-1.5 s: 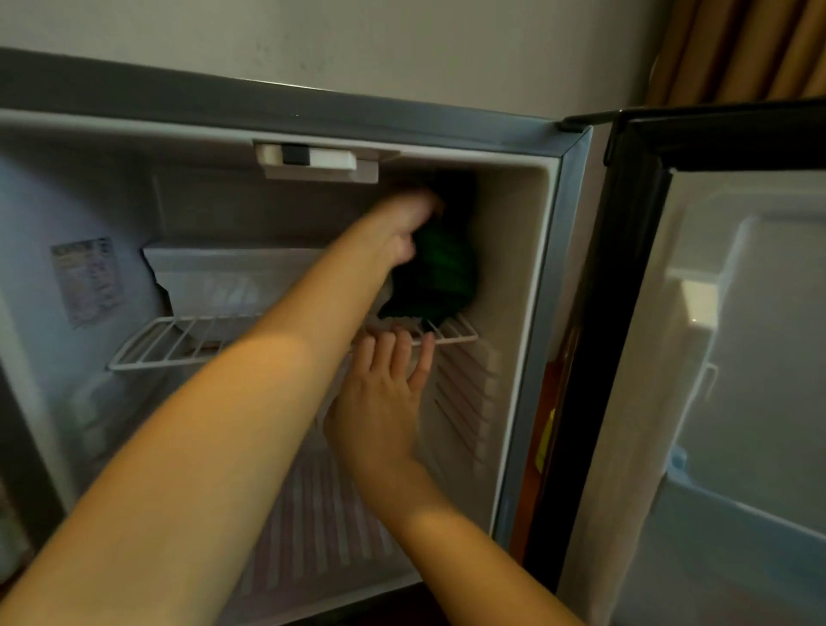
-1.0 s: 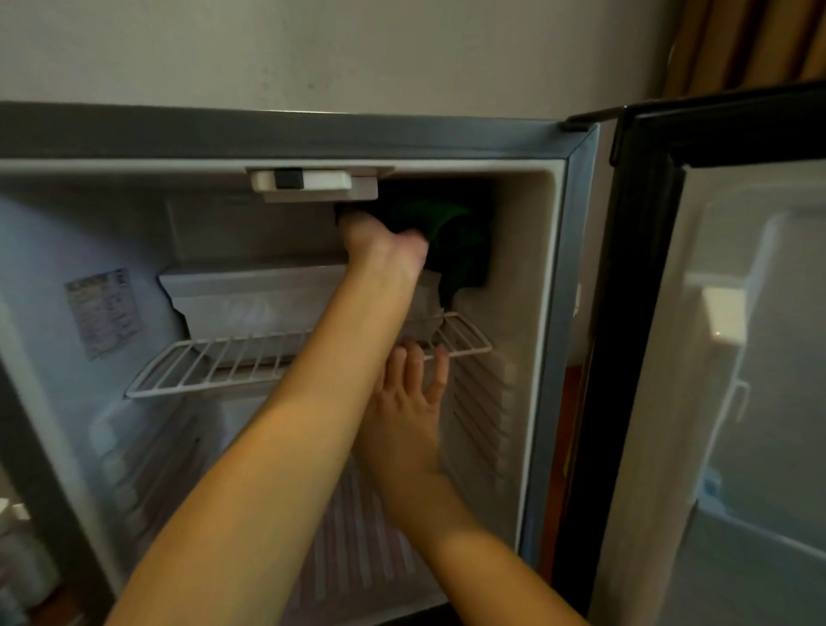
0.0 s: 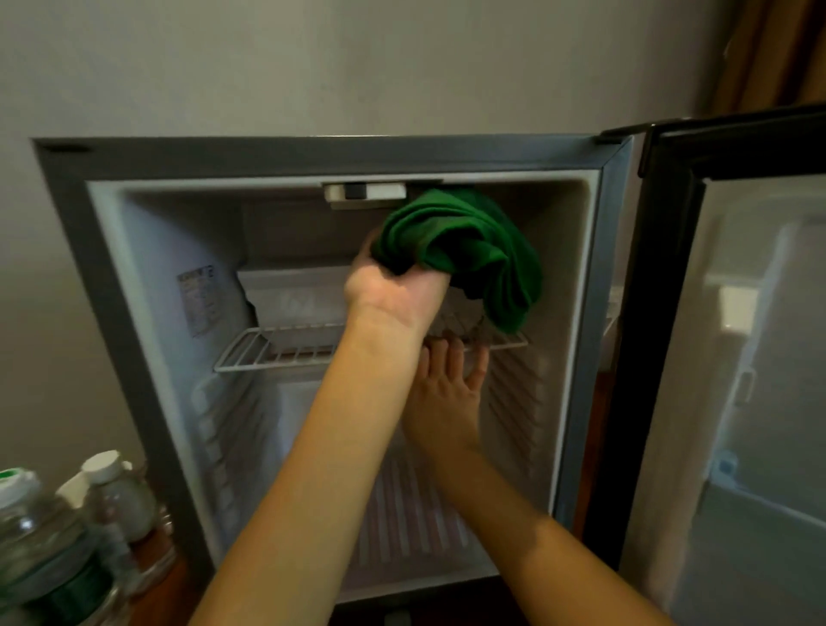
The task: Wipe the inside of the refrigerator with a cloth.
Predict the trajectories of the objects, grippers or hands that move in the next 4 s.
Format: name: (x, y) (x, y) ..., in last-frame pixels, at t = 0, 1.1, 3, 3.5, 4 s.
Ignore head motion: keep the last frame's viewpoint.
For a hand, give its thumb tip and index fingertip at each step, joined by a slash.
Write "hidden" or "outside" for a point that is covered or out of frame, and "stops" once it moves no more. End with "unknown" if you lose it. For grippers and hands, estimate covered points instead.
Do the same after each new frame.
green cloth: (465, 249) (332, 233) hidden (269, 258) (400, 246)
left hand: (405, 211)/(435, 184) (266, 202)/(283, 193) unknown

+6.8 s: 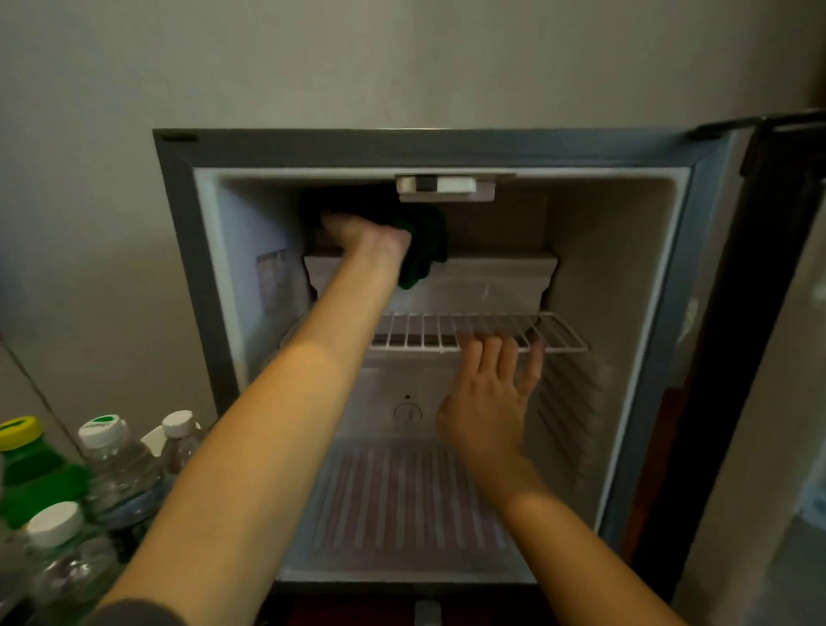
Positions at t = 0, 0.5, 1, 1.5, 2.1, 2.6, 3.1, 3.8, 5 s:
green cloth: (400, 230) (571, 235) (656, 291) hidden hidden hidden outside outside outside
mini fridge door: (755, 413) (755, 413) (755, 413) (755, 413) outside outside outside outside outside
left hand: (334, 200)/(365, 186) (495, 191)/(536, 165) (560, 186)/(752, 214) outside outside outside outside outside outside
right hand: (453, 397)/(470, 350) (448, 387)/(461, 353) (472, 411)/(472, 406) unknown

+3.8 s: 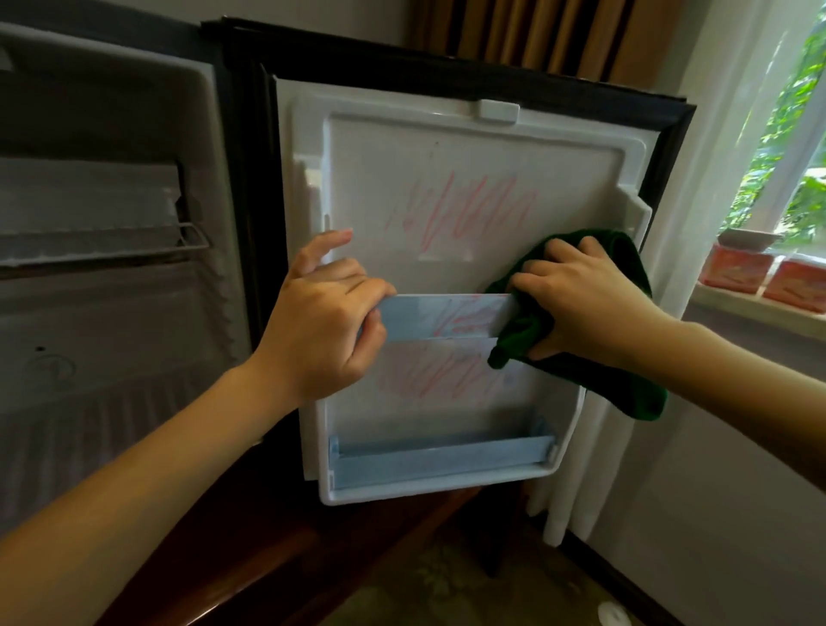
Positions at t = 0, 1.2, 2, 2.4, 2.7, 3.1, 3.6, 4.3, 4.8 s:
green cloth: (581, 323) (460, 328) (431, 324) (527, 335) (413, 336) (597, 354) (444, 340) (599, 337) (533, 186)
mini fridge door: (465, 303) (474, 308) (472, 301) (486, 313) (481, 319) (477, 316) (473, 320) (472, 313) (478, 315)
left hand: (370, 295)/(377, 292) (366, 305)/(361, 303) (343, 239)/(294, 283) (324, 246)/(295, 297) (325, 243)/(287, 291) (314, 247)/(273, 296) (317, 248)/(279, 299) (324, 253)/(280, 291) (383, 327)/(369, 308)
right hand: (515, 355)/(513, 291) (374, 340)/(407, 307) (334, 307)/(364, 288) (423, 321)/(483, 319) (285, 334)/(335, 297) (492, 375)/(515, 327) (315, 341)/(379, 310) (526, 325)/(515, 287) (487, 194)/(508, 95)

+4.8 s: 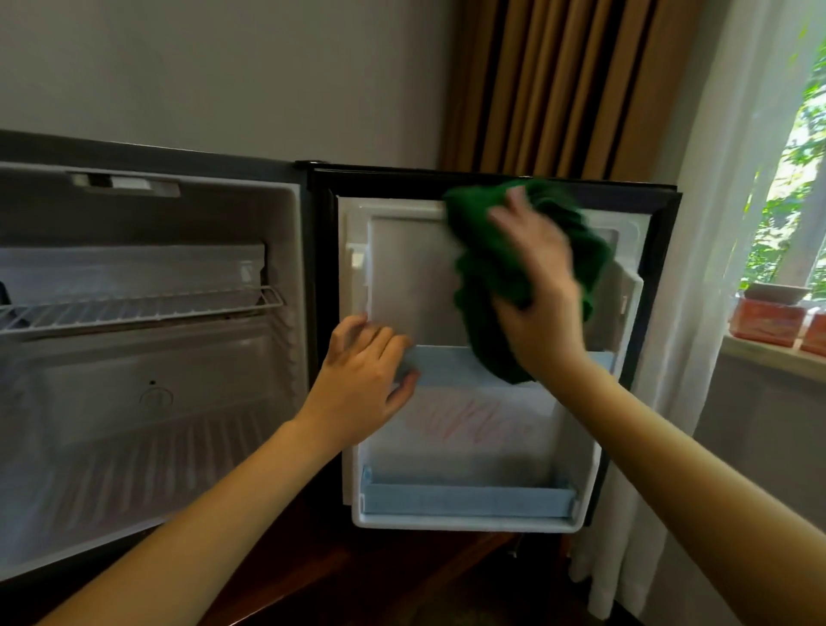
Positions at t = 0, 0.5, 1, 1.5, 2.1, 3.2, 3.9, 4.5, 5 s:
green cloth: (516, 265) (546, 283) (491, 271) (523, 283) (559, 286) (546, 479) (535, 487) (443, 497) (552, 493)
mini fridge door: (488, 359) (481, 354) (487, 365) (482, 352) (480, 344) (488, 346) (490, 351) stops
left hand: (411, 367)/(401, 352) (406, 363)/(407, 349) (392, 358)/(395, 353) (401, 361)/(407, 349) (405, 355)/(412, 341) (409, 358)/(412, 337) (404, 360)/(407, 340) (405, 364)/(404, 342) (393, 368)/(402, 339)
right hand: (485, 270)/(493, 208) (556, 331)/(489, 301) (482, 311)/(435, 276) (504, 318)/(458, 295) (560, 318)/(526, 291) (499, 471)/(491, 448) (484, 489)/(483, 465) (377, 495)/(394, 474) (517, 475)/(491, 459)

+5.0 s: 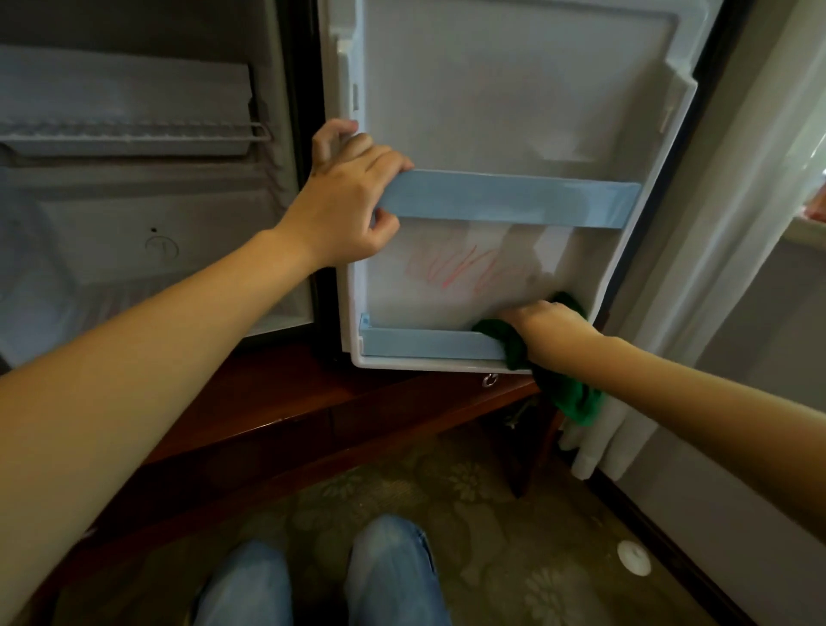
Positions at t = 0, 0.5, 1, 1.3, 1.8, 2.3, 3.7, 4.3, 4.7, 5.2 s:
green cloth: (549, 359) (554, 365) (524, 364) (433, 357) (460, 335) (502, 286) (500, 294) (538, 292) (424, 232) (383, 265)
left hand: (382, 202)/(395, 171) (388, 201)/(394, 172) (396, 207)/(398, 173) (394, 209)/(397, 176) (386, 218)/(401, 169) (367, 291)/(340, 299) (367, 288)/(350, 300) (366, 285)/(348, 301) (359, 297)/(342, 317) (353, 312)/(351, 325)
right hand: (515, 340)/(491, 324) (503, 354)/(490, 330) (450, 357)/(461, 322) (355, 343)/(386, 332) (466, 300)/(472, 290) (455, 292)/(494, 242) (477, 319)/(423, 285) (501, 287)/(552, 237) (448, 177)/(459, 204) (389, 215)/(393, 226)

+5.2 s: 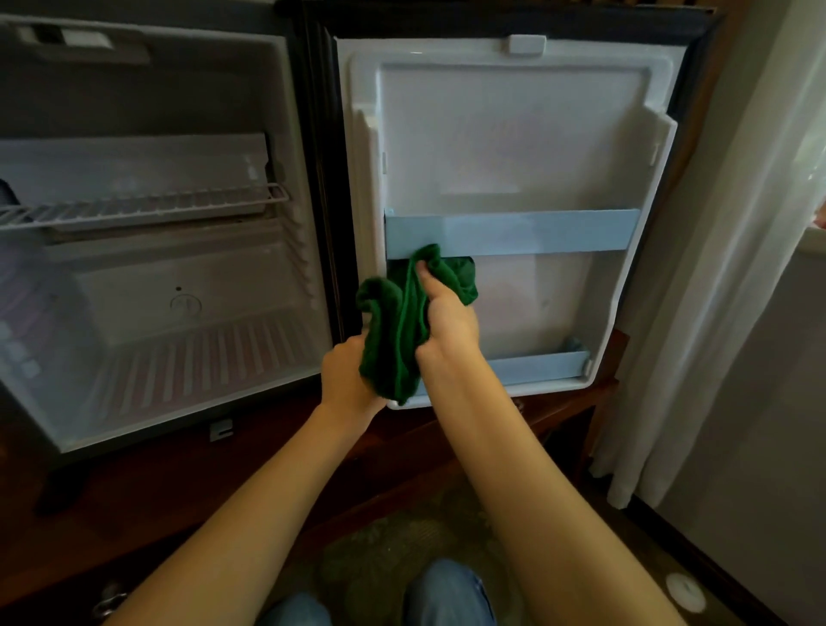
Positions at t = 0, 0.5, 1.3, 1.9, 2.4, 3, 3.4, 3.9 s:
green cloth: (407, 314) (478, 361) (558, 332) (539, 343) (468, 361) (565, 352) (499, 325) (467, 367)
left hand: (378, 359)/(378, 374) (389, 337)/(371, 351) (396, 332)/(380, 352) (396, 333)/(378, 350) (394, 333)/(373, 347) (387, 334)/(369, 344) (391, 336)/(377, 347) (386, 335)/(368, 340)
right hand: (409, 266)/(413, 276) (458, 322)/(475, 299) (521, 334)/(552, 287) (521, 355)/(526, 298) (422, 379)/(407, 332) (572, 321)/(573, 305) (442, 327)/(486, 266) (451, 363)/(453, 367)

